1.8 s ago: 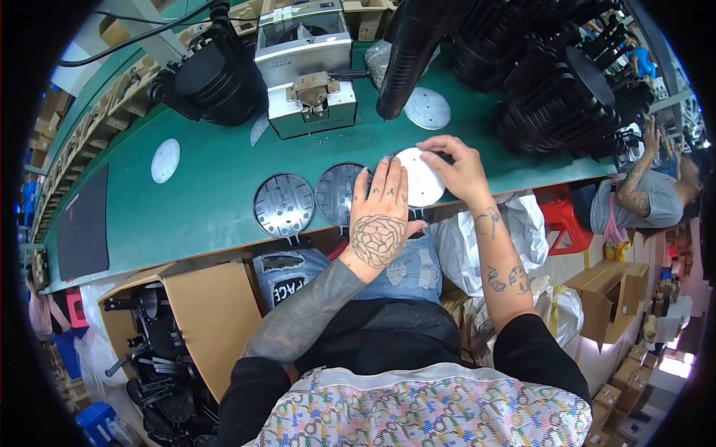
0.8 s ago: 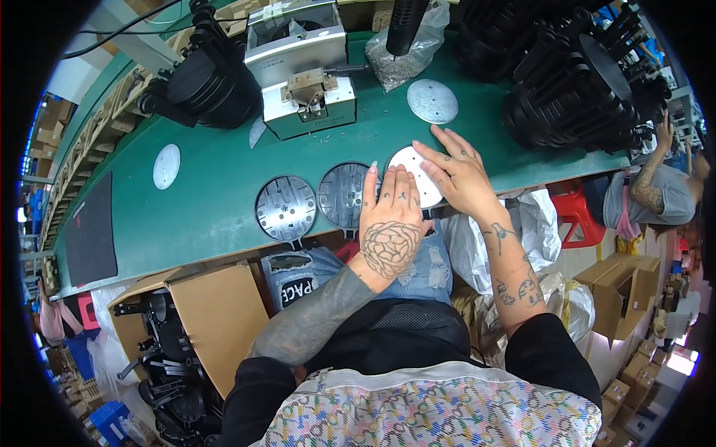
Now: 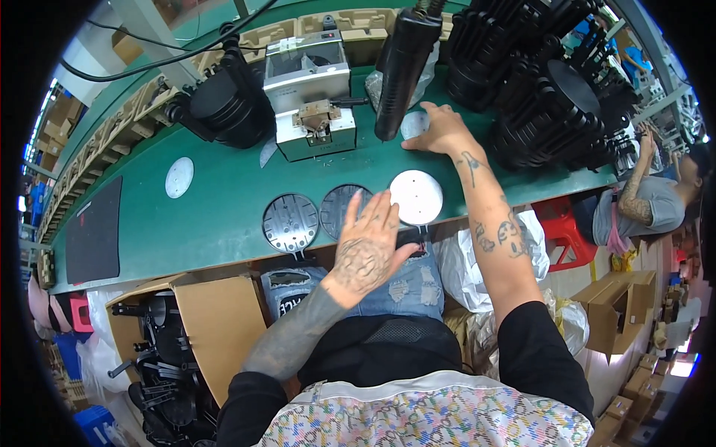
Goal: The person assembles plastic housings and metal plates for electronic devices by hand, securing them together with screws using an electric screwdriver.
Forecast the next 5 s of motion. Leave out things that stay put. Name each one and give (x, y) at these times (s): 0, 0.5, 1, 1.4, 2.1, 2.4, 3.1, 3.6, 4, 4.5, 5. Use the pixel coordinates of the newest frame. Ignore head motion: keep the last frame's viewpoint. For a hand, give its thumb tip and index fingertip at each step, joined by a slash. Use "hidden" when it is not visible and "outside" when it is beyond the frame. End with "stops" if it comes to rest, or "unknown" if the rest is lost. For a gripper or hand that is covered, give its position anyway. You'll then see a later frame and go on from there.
round silver metal plate: (418, 126) (455, 157) (348, 205) stops
stack of silver metal plates: hidden hidden hidden hidden hidden hidden hidden hidden hidden (516, 267) (462, 271)
left hand: (412, 250)/(394, 205) (356, 255)/(332, 213) (364, 255)/(326, 201) (362, 256)/(334, 205) (265, 230)/(250, 212) (259, 226)/(253, 211) (244, 227)/(240, 216) (244, 230)/(240, 219) (260, 232)/(249, 223) (233, 223)/(229, 211) (423, 232)/(450, 233)
right hand: (407, 150)/(428, 107) (473, 158)/(479, 154) (378, 223)/(374, 219) (372, 252)/(371, 235) (519, 239)/(517, 249) (499, 247)/(498, 231) (499, 257)/(496, 236) (488, 258)/(489, 254) (484, 267)/(494, 249) (524, 271)/(517, 260) (448, 301)/(487, 251)

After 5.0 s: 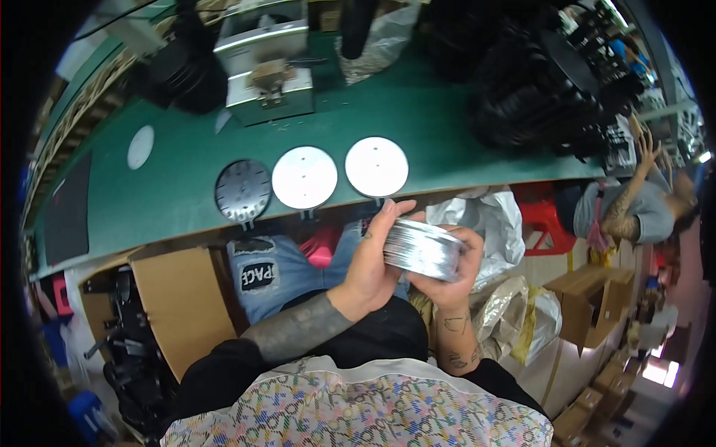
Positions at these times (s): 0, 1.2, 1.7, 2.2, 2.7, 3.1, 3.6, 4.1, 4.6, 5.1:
round silver metal plate: hidden hidden hidden (393, 82) (410, 84) (334, 166) (254, 187) (253, 188) (245, 190) (245, 190)
stack of silver metal plates: (424, 249) (407, 83) (385, 84) stops
black electric screwdriver: (358, 25) (358, 25) (358, 25) (358, 25) (358, 25) (358, 25) (358, 25) (358, 25) (367, 19) outside
left hand: (382, 203)/(414, 206) (284, 269)/(290, 250) (227, 255)/(228, 251) (237, 233)/(235, 232) (252, 223)/(225, 185) (264, 230)/(226, 177) (269, 230)/(239, 189) (271, 230)/(243, 200) stops
right hand: (406, 280)/(454, 228) (421, 68)/(422, 75) (416, 85)/(430, 69) (380, 102)/(413, 87) (424, 87)/(438, 95) (357, 165)/(361, 148) (281, 176)/(277, 164) (274, 200)/(265, 184) (348, 58)/(373, 17) (247, 20)/outside

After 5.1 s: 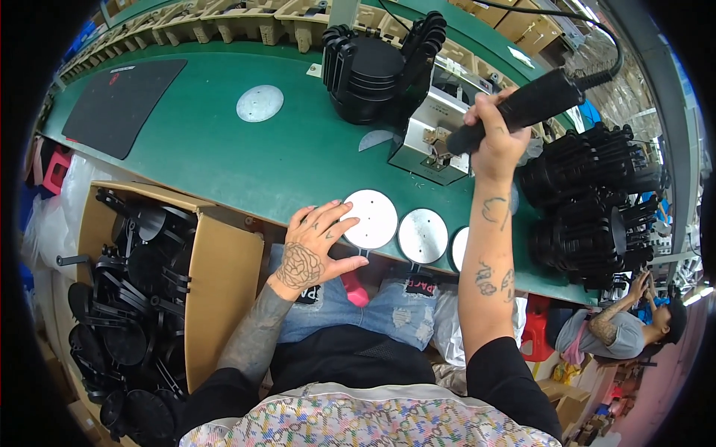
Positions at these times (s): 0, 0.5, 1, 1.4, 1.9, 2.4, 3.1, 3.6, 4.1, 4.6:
black electric screwdriver: (517, 112) (455, 161) (434, 176) (421, 171) (416, 164) (508, 105) (498, 205) (499, 209) (496, 209) (484, 201)
right hand: (478, 99)/(497, 93) (412, 163)/(434, 136) (384, 183)/(409, 159) (368, 185)/(386, 174) (367, 180)/(383, 156) (472, 89)/(490, 86) (454, 205)/(476, 185) (453, 209)/(477, 190) (448, 212)/(472, 191) (433, 211)/(452, 188)

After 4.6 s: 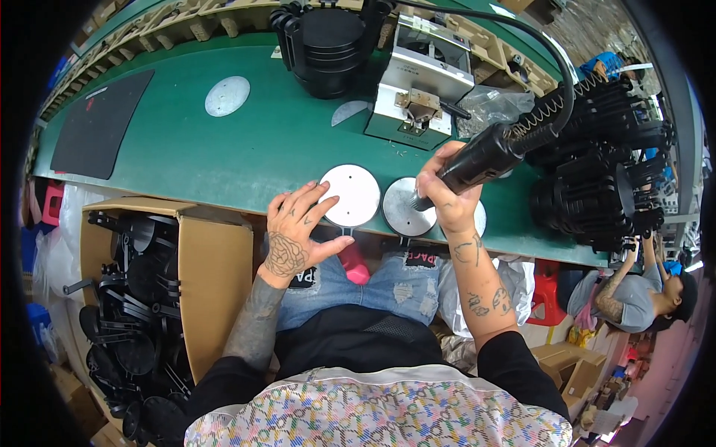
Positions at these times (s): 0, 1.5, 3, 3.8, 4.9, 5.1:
round silver metal plate: (409, 207) (409, 207) (409, 207) (428, 213) hidden hidden
round silver metal plate: (349, 196) (349, 196) (349, 196) (388, 212) hidden hidden
round black plastic housing: (349, 198) (349, 198) (349, 198) (388, 216) (381, 242) (344, 229)
round black plastic housing: (409, 209) (409, 209) (409, 209) (428, 218) (381, 248) (338, 239)
round black plastic housing: (478, 220) (478, 220) (478, 220) (428, 229) (376, 241) (336, 233)
black electric screwdriver: (472, 164) (537, 199) (520, 100) stops
left hand: (347, 238)/(335, 199) (344, 241)/(332, 200) (353, 238)/(330, 179) (373, 251)/(393, 199) (378, 253)/(365, 200) (340, 223)/(333, 188)
right hand: (416, 180)/(435, 154) (507, 197)/(524, 176) (463, 218)/(489, 190) (401, 242)/(440, 180) (386, 237)/(391, 223) (360, 226)/(366, 194)

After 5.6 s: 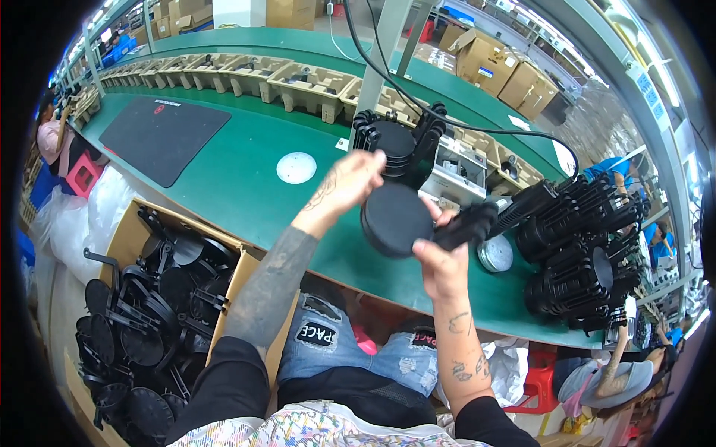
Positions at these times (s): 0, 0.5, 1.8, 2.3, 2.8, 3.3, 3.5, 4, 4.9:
round black plastic housing: (397, 223) (394, 136) hidden hidden hidden hidden hidden hidden hidden
round black plastic housing: (397, 221) (392, 129) hidden hidden hidden hidden hidden hidden hidden
round black plastic housing: (397, 218) (396, 127) (392, 125) (388, 125) (383, 124) (393, 130) (384, 124) stops
left hand: (383, 157)/(383, 172) (364, 121)/(370, 111) (389, 161)/(345, 105) (391, 177)/(347, 109) (387, 179)/(350, 127) (388, 177)/(351, 126) (389, 181)/(346, 126) (388, 177)/(347, 125) (392, 170)/(343, 123)
right hand: (414, 249)/(441, 218) (398, 130)/(428, 129) (441, 133)/(460, 123) (433, 127)/(436, 130) (379, 131)/(411, 102) (410, 128)/(437, 104) (411, 125)/(435, 106) (410, 142)/(421, 118) (399, 139)/(414, 118)

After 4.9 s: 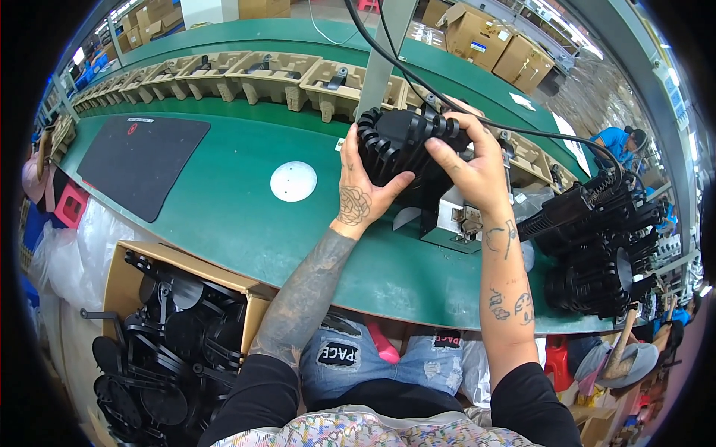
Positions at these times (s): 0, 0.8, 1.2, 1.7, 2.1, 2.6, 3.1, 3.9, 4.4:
stack of silver metal plates: (526, 256) (526, 256) (526, 256) (522, 246) (513, 249) (514, 247) (514, 246) (513, 243) (521, 258)
bunch of black plastic housings: hidden hidden hidden hidden hidden (160, 359) (133, 340) (156, 306) (423, 319)
left hand: (414, 179)/(352, 126) (398, 171)/(345, 127) (305, 245)/(257, 211) (168, 348)/(138, 332) (178, 369)/(148, 344) (163, 377)/(153, 342) (134, 366)/(116, 339) (157, 322)/(140, 308) (402, 348)/(429, 333)
right hand: (428, 148)/(442, 121) (447, 177)/(471, 134) (477, 313)/(495, 298) (498, 248)/(525, 232) (493, 253)/(516, 238) (504, 245)/(522, 232) (507, 245)/(524, 232) (507, 243)/(525, 231) (519, 291)/(521, 284)

